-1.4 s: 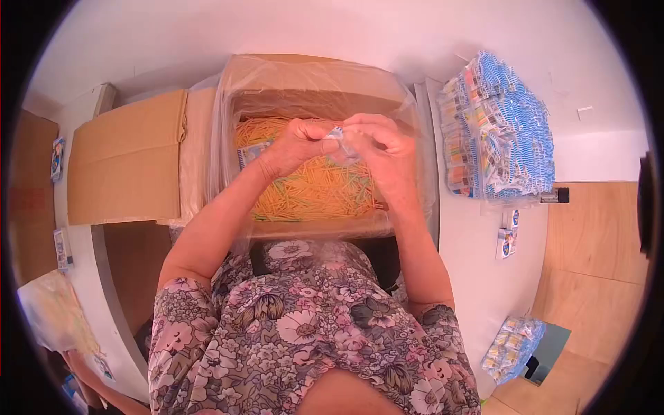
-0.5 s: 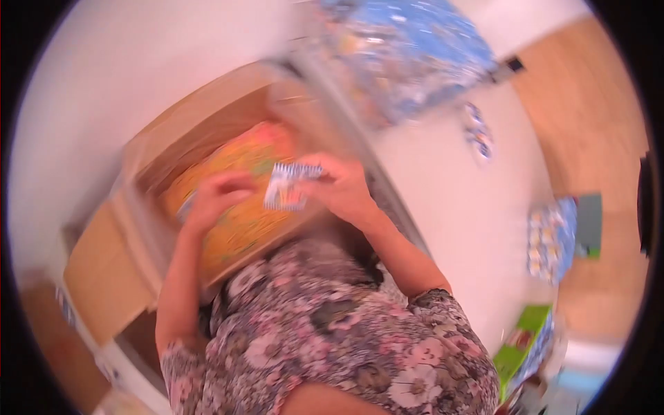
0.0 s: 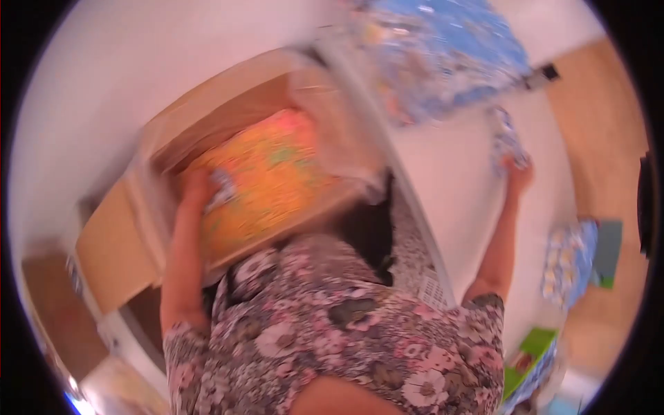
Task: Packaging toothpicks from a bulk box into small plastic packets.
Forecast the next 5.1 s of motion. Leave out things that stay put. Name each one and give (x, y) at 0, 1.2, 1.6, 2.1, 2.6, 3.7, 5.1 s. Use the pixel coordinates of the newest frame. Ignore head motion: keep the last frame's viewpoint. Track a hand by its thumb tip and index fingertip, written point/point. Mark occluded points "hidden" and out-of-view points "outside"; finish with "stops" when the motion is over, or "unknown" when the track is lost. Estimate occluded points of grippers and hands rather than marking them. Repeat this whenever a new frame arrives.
small blue-and-clear plastic packet: hidden (216, 180) (230, 164) (229, 134) (230, 135) (260, 185) (261, 178)
bunch of yellow-orange toothpicks: hidden hidden hidden hidden hidden (263, 150) (246, 139)
left hand: (216, 186)/(210, 174) (210, 184)/(207, 176) (230, 155)/(234, 155) (221, 140)/(220, 141) (223, 140)/(222, 142) (258, 179)/(261, 173) (257, 174)/(260, 170)
right hand: (509, 153)/(524, 154) (348, 180)/(340, 175) (238, 157)/(238, 148) (274, 177)/(281, 170) (285, 177)/(295, 171) (286, 169)/(279, 158) (250, 112)/(264, 129)

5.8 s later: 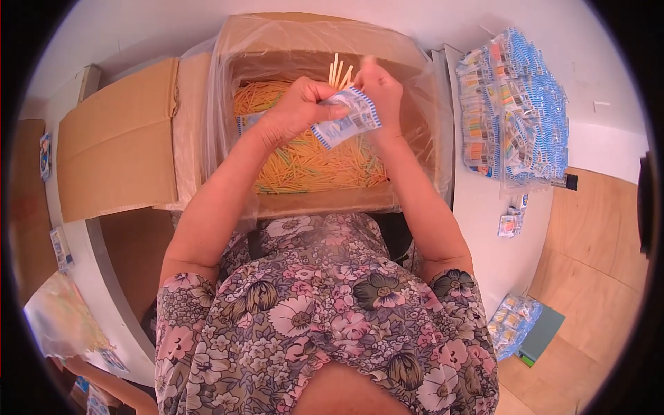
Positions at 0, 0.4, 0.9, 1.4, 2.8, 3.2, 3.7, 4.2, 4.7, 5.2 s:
small blue-and-clear plastic packet: (348, 117) (349, 108) (341, 125) (352, 140) (354, 162) (351, 161) (355, 154) (358, 132) (357, 130) (362, 135)
bunch of yellow-orange toothpicks: (339, 76) (340, 67) (341, 86) (356, 98) (366, 120) (364, 121) (361, 121) (381, 131) (402, 143) (372, 121)
left hand: (347, 114)/(352, 114) (348, 102)/(354, 100) (339, 117)/(344, 114) (351, 135)/(357, 132) (354, 160)/(365, 152) (352, 155)/(356, 151) (352, 146)/(356, 143) (352, 134)/(356, 137) (347, 130)/(353, 126) (349, 134)/(357, 132)
right hand: (357, 68)/(354, 80) (316, 136)/(305, 113) (360, 127)/(365, 132) (360, 118)/(361, 120) (357, 116)/(363, 121) (356, 109)/(362, 111) (371, 98)/(365, 109) (376, 113)/(378, 118) (394, 120)/(403, 132) (378, 109)/(384, 113)

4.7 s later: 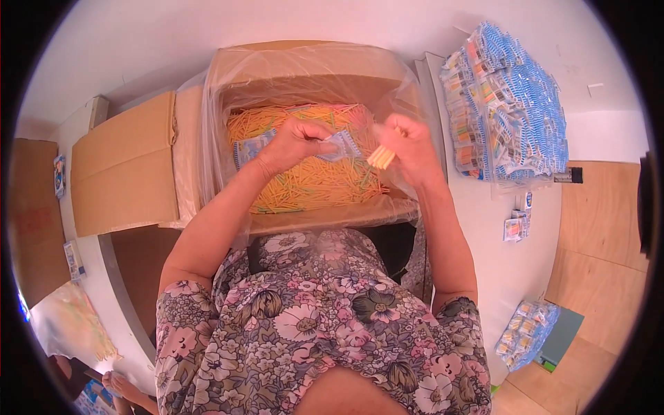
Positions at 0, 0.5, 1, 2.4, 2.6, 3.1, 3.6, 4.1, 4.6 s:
small blue-and-clear plastic packet: (338, 146) (341, 151) (352, 152) (508, 230) stops
small blue-and-clear plastic packet: hidden hidden hidden hidden (270, 140) (292, 137) (324, 100) (320, 90) (336, 145)
bunch of yellow-orange toothpicks: (383, 155) (350, 136) hidden hidden hidden hidden hidden hidden hidden
left hand: (332, 148)/(338, 143) (335, 151)/(342, 149) (326, 154)/(332, 153) (265, 152)/(261, 122) (260, 146)/(259, 128) (281, 134)/(277, 128) (310, 104)/(310, 105) (314, 96)/(313, 97) (325, 144)/(328, 140)
right hand: (372, 133)/(383, 144) (354, 124)/(361, 127) (341, 154)/(358, 116) (528, 231)/(540, 227) (522, 228)/(532, 225) (405, 186)/(408, 172) (369, 113)/(368, 116) (363, 116)/(367, 115) (362, 111)/(367, 114)

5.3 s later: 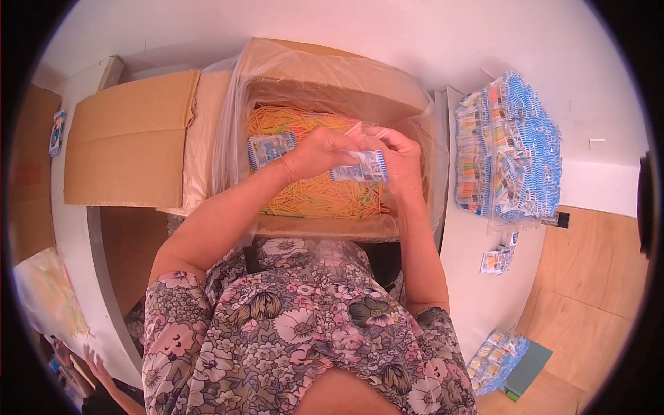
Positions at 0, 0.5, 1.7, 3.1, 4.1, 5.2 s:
small blue-and-clear plastic packet: (359, 166) (358, 170) (365, 152) (362, 164) (369, 170) (377, 163)
bunch of pink toothpicks: (363, 135) (361, 136) (394, 197) (380, 196) (376, 162) hidden
left hand: (353, 163)/(358, 159) (350, 161)/(356, 159) (352, 144)/(361, 140) (355, 156)/(357, 159) (353, 166)/(359, 164) (365, 171)/(363, 160)
right hand: (366, 140)/(364, 140) (367, 151)/(366, 150) (384, 173)/(391, 186) (375, 174)/(383, 183) (382, 144)/(389, 155) (373, 166)/(375, 153)

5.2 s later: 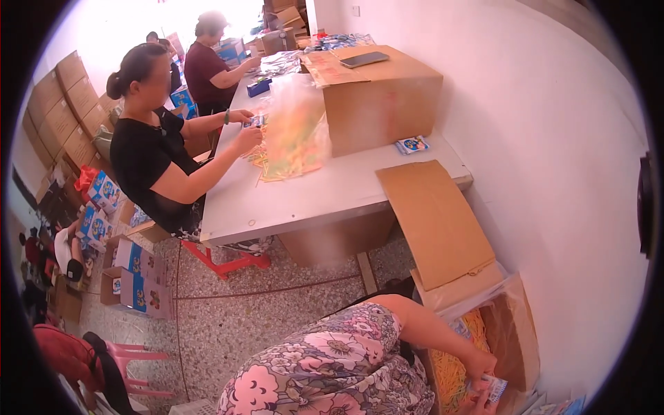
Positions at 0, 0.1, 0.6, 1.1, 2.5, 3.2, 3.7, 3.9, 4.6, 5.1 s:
bunch of yellow toothpicks: hidden hidden hidden hidden hidden hidden hidden (481, 385) (497, 376) (494, 374)
left hand: (475, 391)/(480, 386) (475, 389)/(482, 385) (455, 313)/(462, 309) (464, 318)/(465, 320) (500, 354)/(501, 354) (503, 350)/(503, 350) stops

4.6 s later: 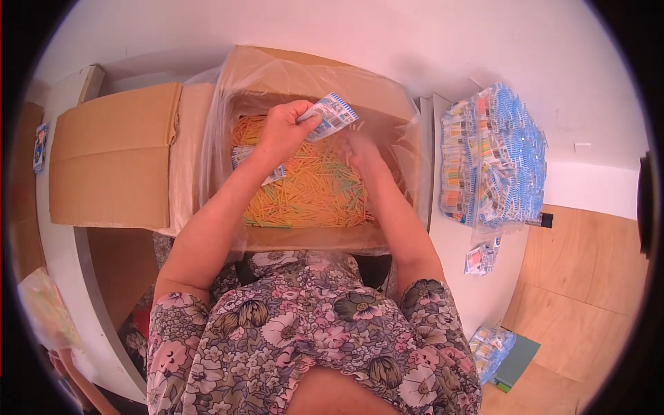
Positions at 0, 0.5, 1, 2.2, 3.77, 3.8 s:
small blue-and-clear plastic packet: (329, 116) (330, 125) (350, 181) (342, 213) (361, 184) (358, 184)
bunch of yellow toothpicks: (353, 131) (349, 130) (360, 140) (354, 175) (379, 163) (377, 163)
left hand: (318, 121)/(320, 119) (319, 127)/(322, 126) (341, 179)/(347, 176) (334, 205)/(341, 202) (338, 173)/(346, 169) (338, 172)/(346, 168)
right hand: (338, 126)/(339, 128) (333, 122)/(331, 128) (358, 126)/(343, 123) (356, 151)/(361, 159) (373, 148)/(378, 162) (370, 149)/(377, 161)

